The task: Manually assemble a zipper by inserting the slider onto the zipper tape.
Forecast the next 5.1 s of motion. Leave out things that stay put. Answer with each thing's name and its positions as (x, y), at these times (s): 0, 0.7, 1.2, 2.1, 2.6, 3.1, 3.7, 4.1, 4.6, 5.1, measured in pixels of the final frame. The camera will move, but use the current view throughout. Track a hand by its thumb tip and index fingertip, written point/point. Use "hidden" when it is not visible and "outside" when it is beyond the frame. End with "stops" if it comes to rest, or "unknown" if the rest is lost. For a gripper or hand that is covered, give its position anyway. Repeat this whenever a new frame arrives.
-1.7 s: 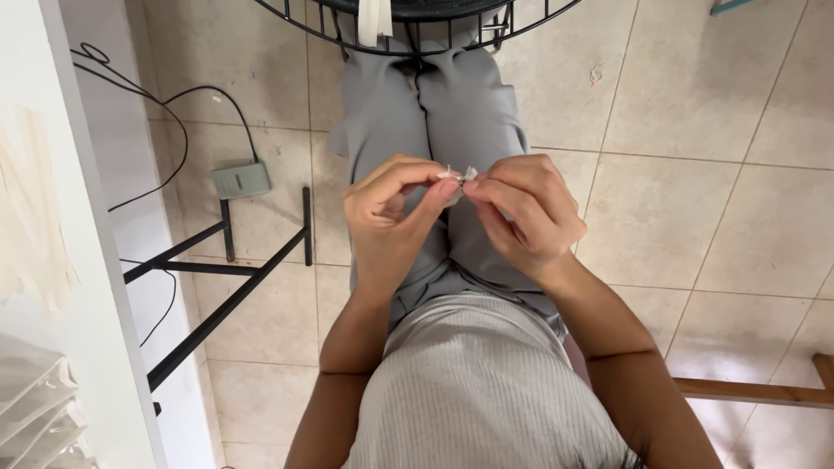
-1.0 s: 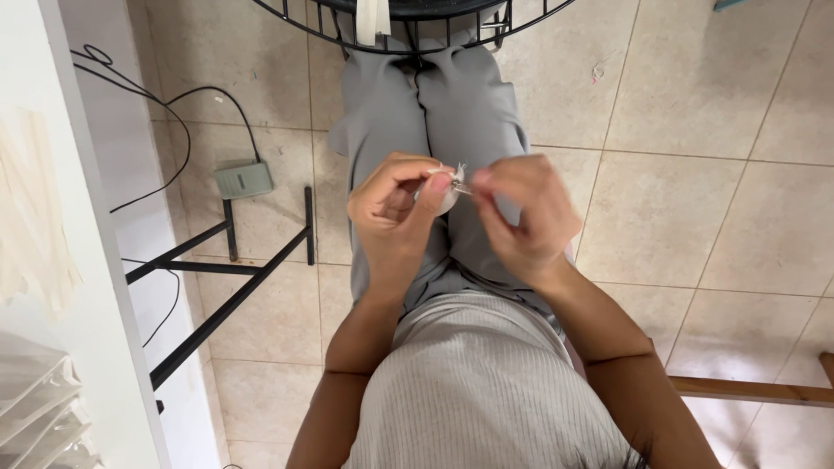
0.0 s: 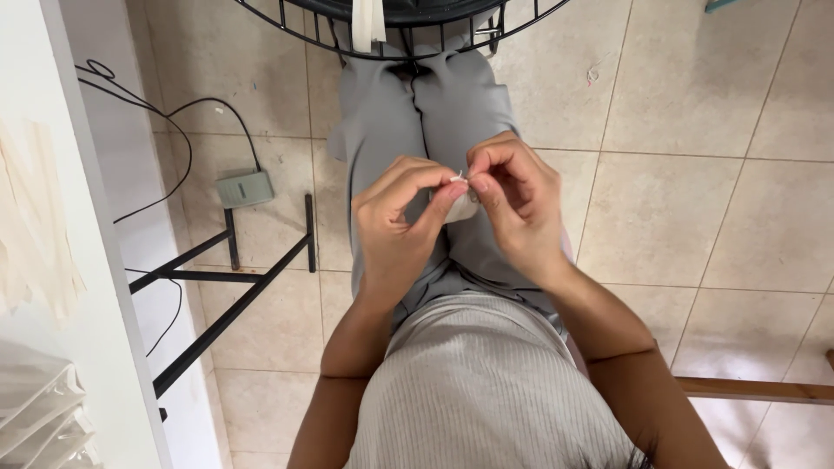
white zipper tape: (460, 202) (454, 179) (454, 175) (513, 130) (497, 162) (496, 147) (515, 124) (508, 127) (506, 128) (519, 136)
small metal zipper slider: (468, 181) (458, 183) (453, 201) hidden hidden (498, 152) (488, 170) (485, 174) (482, 173) (492, 175)
left hand: (463, 180)/(454, 176) (444, 184)/(444, 174) (450, 199)/(443, 196) (471, 173)/(463, 173) (447, 150)/(442, 155) (461, 171)/(437, 128) (480, 173)/(484, 167) (476, 176)/(480, 173) (475, 176)/(477, 172) (482, 182)/(484, 179)
right hand: (466, 177)/(468, 171) (452, 192)/(470, 185) (445, 209)/(460, 213) (476, 179)/(487, 200) (527, 143)/(526, 163) (509, 152)/(516, 151) (500, 150)/(489, 151) (497, 161)/(487, 157) (490, 168)/(481, 155) (500, 160)/(495, 149)

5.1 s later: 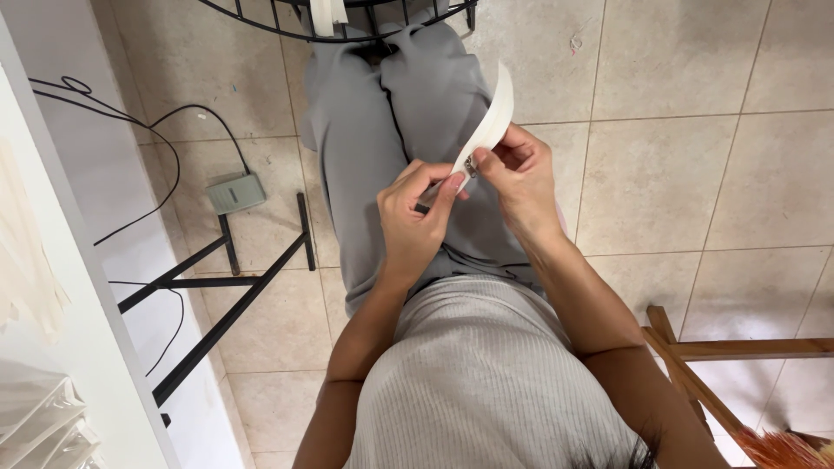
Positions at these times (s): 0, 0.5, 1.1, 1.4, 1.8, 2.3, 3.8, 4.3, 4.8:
white zipper tape: (493, 122) (497, 109) (464, 109) (468, 112) (468, 134) (456, 146) (435, 133) (442, 114) (436, 100)
small metal zipper slider: (469, 165) (458, 174) (458, 141) (467, 125) (476, 114) (458, 150) (453, 218) (480, 200) (471, 189)
left hand: (458, 174)/(460, 170) (453, 174)/(456, 170) (452, 156)/(454, 145) (453, 161)/(456, 160) (458, 187)/(460, 185) (463, 166)/(457, 151) (431, 115)/(433, 98) (412, 53)/(404, 80) (406, 48)/(398, 69)
right hand: (477, 149)/(471, 138) (495, 122)/(497, 117) (466, 146)/(468, 132) (474, 127)/(477, 127) (483, 118)/(487, 117) (467, 154)/(470, 148) (460, 215)/(461, 212) (492, 200)/(492, 195) (482, 184)/(481, 182)

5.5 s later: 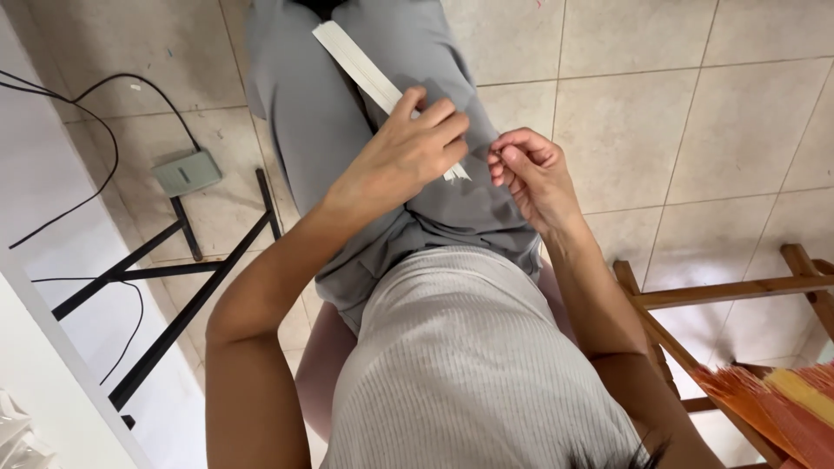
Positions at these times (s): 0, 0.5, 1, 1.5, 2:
white zipper tape: (388, 98) (430, 162) (429, 208) (425, 216) (427, 208)
small metal zipper slider: (499, 158) (486, 162) (483, 167) (480, 181) (480, 175)
left hand: (440, 152)/(450, 151) (455, 163)/(462, 148) (462, 189)/(450, 195) (467, 197)/(448, 204) (469, 193)/(457, 193)
right hand: (507, 147)/(499, 146) (502, 159)/(506, 156) (488, 166)/(501, 157) (487, 180)/(497, 174) (487, 180)/(496, 173)

